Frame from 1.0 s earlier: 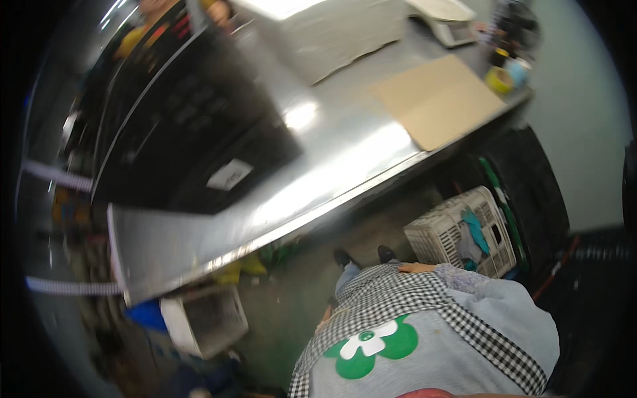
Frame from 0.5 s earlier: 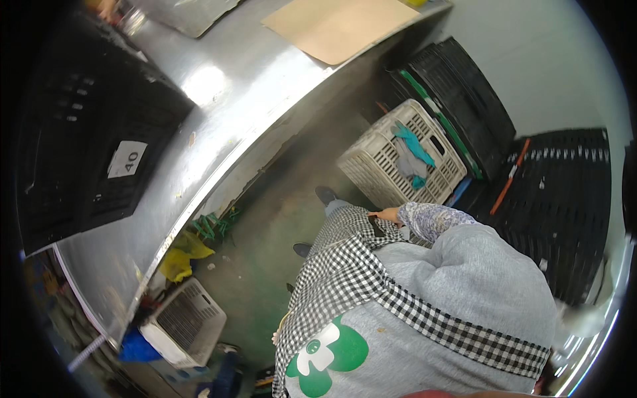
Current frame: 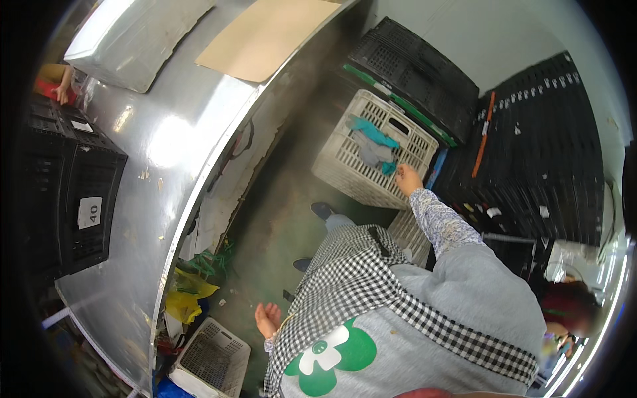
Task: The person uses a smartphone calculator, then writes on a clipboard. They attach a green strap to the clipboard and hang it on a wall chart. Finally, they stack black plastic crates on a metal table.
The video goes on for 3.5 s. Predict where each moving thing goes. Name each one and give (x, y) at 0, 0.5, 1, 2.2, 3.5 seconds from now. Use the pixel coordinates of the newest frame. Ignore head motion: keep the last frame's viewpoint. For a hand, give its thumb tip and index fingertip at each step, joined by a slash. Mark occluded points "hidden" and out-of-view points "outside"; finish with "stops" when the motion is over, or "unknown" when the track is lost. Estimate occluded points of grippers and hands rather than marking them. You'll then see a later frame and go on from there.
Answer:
teal glove: (373, 131) (378, 120) (333, 204) hidden hidden
grey and teal gloves: (373, 153) (373, 153) (373, 153) (252, 231) hidden
left hand: (260, 308)/(263, 305) (292, 286)/(293, 286) (322, 193)/(328, 192) (266, 295)/(264, 279) (320, 373)/(320, 369)
right hand: (396, 177)/(399, 168) (386, 128)/(387, 129) (362, 176)/(362, 177) (257, 223)/(236, 225) (246, 375)/(245, 374)

